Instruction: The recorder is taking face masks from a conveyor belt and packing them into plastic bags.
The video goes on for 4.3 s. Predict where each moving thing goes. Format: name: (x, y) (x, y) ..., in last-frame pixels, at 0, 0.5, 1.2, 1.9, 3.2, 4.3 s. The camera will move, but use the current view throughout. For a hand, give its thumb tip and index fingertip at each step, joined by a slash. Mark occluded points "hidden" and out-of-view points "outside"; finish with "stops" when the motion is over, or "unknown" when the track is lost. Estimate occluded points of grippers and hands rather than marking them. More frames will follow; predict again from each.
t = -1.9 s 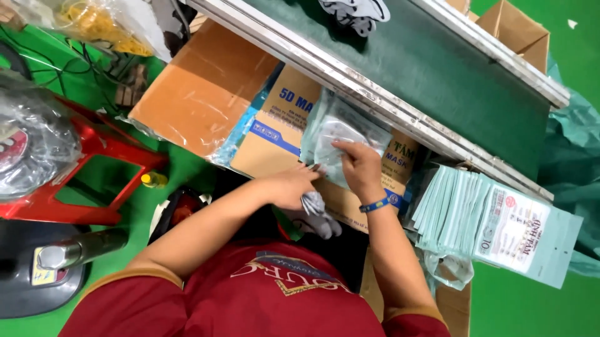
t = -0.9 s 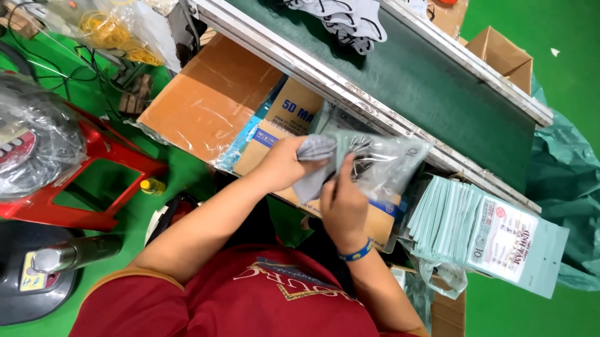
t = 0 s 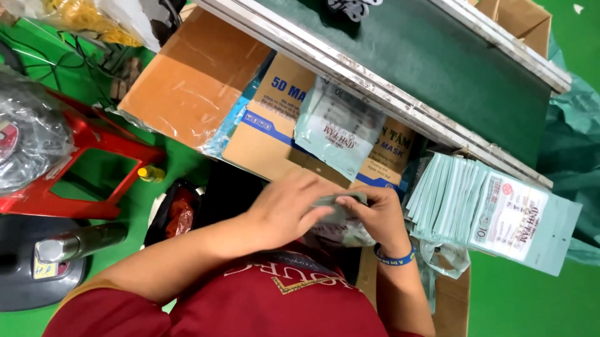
stack of grey face masks: (336, 229) (329, 226) (327, 221) (335, 226) (331, 227) (335, 219)
left hand: (328, 208)/(332, 200) (319, 205)/(323, 197) (323, 199)/(325, 193) (327, 206)/(332, 194) (325, 194)/(325, 190) (324, 195)/(323, 189)
right hand: (338, 205)/(336, 197) (340, 202)/(340, 200) (343, 202)/(343, 193) (344, 201)/(344, 197) (356, 195)/(356, 194) (369, 197)/(364, 192)

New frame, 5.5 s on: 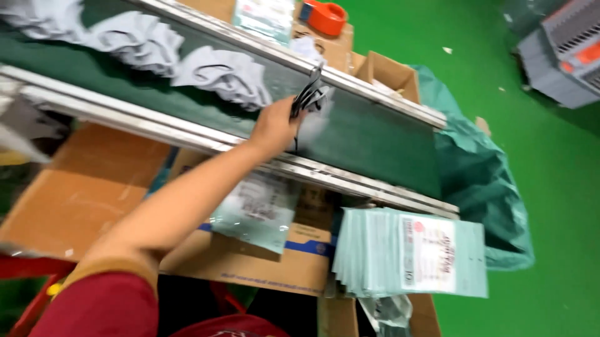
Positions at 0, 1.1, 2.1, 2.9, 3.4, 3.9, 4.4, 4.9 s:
stack of grey face masks: (310, 103) (143, 273) (227, 323) (194, 288) (217, 299) outside outside outside
mint-green printed plastic bag: (257, 208) (257, 208) (251, 213) (263, 262) (256, 269) outside outside outside
left hand: (301, 113)/(299, 108) (163, 270)/(160, 231) (226, 306)/(236, 264) (205, 270)/(216, 253) (226, 285)/(241, 273) outside (224, 333)/(219, 318) (211, 334)/(207, 329)

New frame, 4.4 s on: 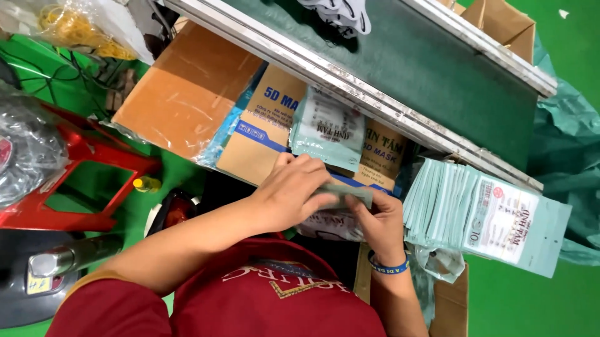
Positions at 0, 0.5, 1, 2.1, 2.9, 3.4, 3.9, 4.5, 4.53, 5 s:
stack of grey face masks: (330, 225) (333, 220) (340, 220) (522, 136) stops
mint-green printed plastic bag: (335, 213) (338, 211) (346, 210) (528, 132) stops
stack of grey face masks: (339, 14) (339, 14) (339, 14) (451, 58) (261, 145) (269, 129) (282, 163) (298, 217) (298, 218) (292, 174)
mint-green printed plastic bag: (329, 128) (329, 128) (329, 128) (329, 128) (329, 128) (329, 128) (329, 128) (326, 136) (327, 137) (314, 147)
left hand: (329, 201)/(325, 189) (320, 198)/(317, 193) (327, 187)/(318, 177) (429, 70)/(424, 67) (256, 159)/(258, 120) (259, 148)/(263, 104) (265, 185)/(269, 143) (286, 211)/(294, 200) (283, 211)/(292, 200) (280, 175)/(288, 162)
right hand: (349, 199)/(347, 193) (358, 200)/(357, 195) (384, 192)/(384, 184) (412, 117)/(453, 86) (265, 159)/(265, 128) (269, 151)/(283, 121) (289, 180)/(287, 157) (321, 171)/(322, 168) (322, 169)/(324, 165) (331, 159)/(321, 151)

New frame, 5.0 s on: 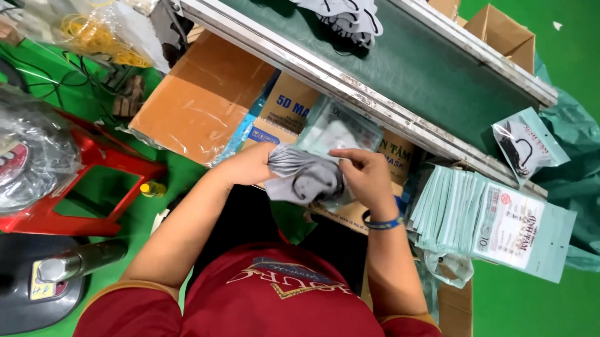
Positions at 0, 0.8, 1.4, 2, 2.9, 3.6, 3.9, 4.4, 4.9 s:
stack of grey face masks: (305, 175) (333, 244) (335, 226) (334, 218) (528, 141) hidden hidden hidden hidden
mint-green printed plastic bag: (341, 142) (333, 238) (336, 218) (337, 208) (529, 145) hidden hidden hidden hidden
stack of grey face masks: (345, 17) (345, 17) (345, 17) (345, 17) (347, 12) (414, 122) (445, 139) (375, 105) (270, 128)
single grey face mask: hidden hidden hidden hidden hidden (407, 39) (391, 52) (370, 93) (271, 130)
left hand: (292, 177)/(301, 164) (315, 244)/(320, 238) (327, 215)/(330, 193) (325, 204)/(325, 183) (348, 45)/(358, 14) (387, 85)/(388, 74) (413, 72)/(411, 69) (366, 109)/(377, 39) (263, 141)/(269, 112)
right hand: (342, 162)/(332, 154) (321, 232)/(320, 215) (351, 209)/(348, 202) (357, 197)/(358, 191) (553, 128)/(575, 122) (404, 134)/(418, 121) (436, 147)/(446, 141) (372, 123)/(378, 111) (279, 144)/(276, 115)

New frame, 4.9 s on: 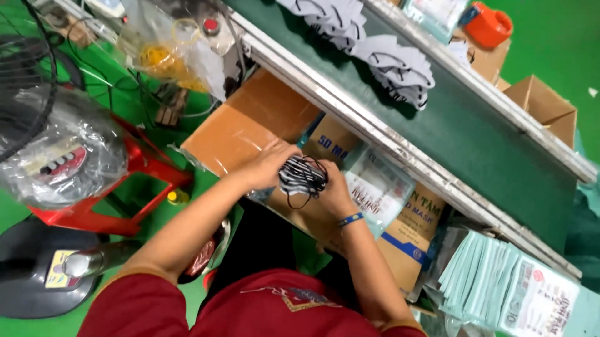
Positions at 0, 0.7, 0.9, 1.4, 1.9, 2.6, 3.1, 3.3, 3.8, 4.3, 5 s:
stack of grey face masks: (302, 177) (325, 221) (296, 207) (326, 269) (339, 233) (364, 322) (365, 307) (373, 310) (370, 307) (378, 296) (469, 227)
mint-green printed plastic bag: (377, 192) (377, 192) (377, 192) (371, 204) (408, 249) (365, 313) (369, 296) (376, 299) (376, 296) (386, 288) (479, 214)
single grey face mask: (302, 177) (321, 221) (291, 204) (323, 266) (336, 225) hidden hidden hidden hidden hidden hidden
left hand: (291, 186)/(302, 160) (301, 232)/(314, 193) (290, 227)/(297, 209) (312, 258)/(329, 242) (329, 226)/(337, 214) (338, 313)/(344, 308) (347, 272)/(348, 263) (350, 270)/(347, 261) (357, 272)/(355, 251) (365, 267)/(369, 263) (436, 179)/(454, 143)
right hand: (306, 190)/(308, 163) (313, 239)/(319, 212) (355, 234)/(354, 225) (353, 215)/(349, 203) (366, 231)/(374, 212) (351, 295)/(349, 281) (375, 276)/(372, 268) (391, 274)/(389, 267) (394, 267)/(392, 262) (386, 267)/(383, 260) (538, 207)/(539, 221)

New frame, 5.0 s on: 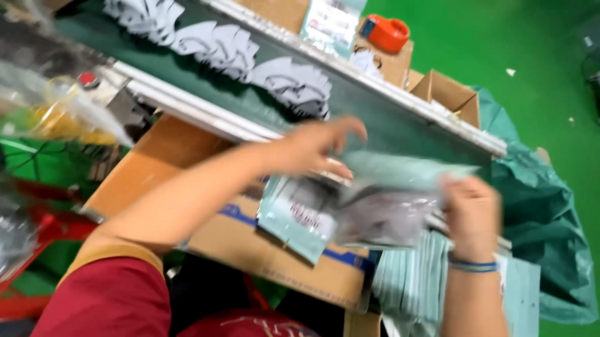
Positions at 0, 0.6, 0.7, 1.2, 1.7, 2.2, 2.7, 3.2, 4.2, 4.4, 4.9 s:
stack of grey face masks: (386, 215) (488, 174) (488, 174) hidden hidden hidden hidden hidden hidden hidden hidden
mint-green printed plastic bag: (394, 201) (494, 176) (494, 176) hidden hidden hidden hidden hidden hidden hidden hidden
stack of grey face masks: (294, 86) (362, 126) (353, 138) (213, 214) (217, 217) (248, 264) (258, 280) (276, 279) (269, 267) (265, 308) (259, 335)
mint-green printed plastic bag: (300, 215) (300, 215) (300, 215) (300, 215) (300, 215) (300, 215) (300, 215) (322, 223) (280, 269) (267, 304) (264, 318)
left hand: (341, 176)/(352, 137) (352, 143)/(345, 126) (337, 175)/(334, 128) (214, 225)/(214, 185) (223, 230)/(224, 191) (223, 333)/(251, 246) (250, 279)/(269, 237) (250, 280)/(261, 264) (256, 266)/(272, 261) (268, 310)/(280, 292) (266, 295)/(264, 266)
right hand: (447, 182)/(451, 196) (317, 174)/(345, 145) (316, 179)/(323, 168) (230, 226)/(236, 199) (238, 230)/(240, 207) (239, 294)/(244, 272) (293, 240)/(296, 239) (287, 230)/(283, 218) (251, 293)/(245, 264) (263, 327)/(257, 290) (297, 291)/(292, 279)

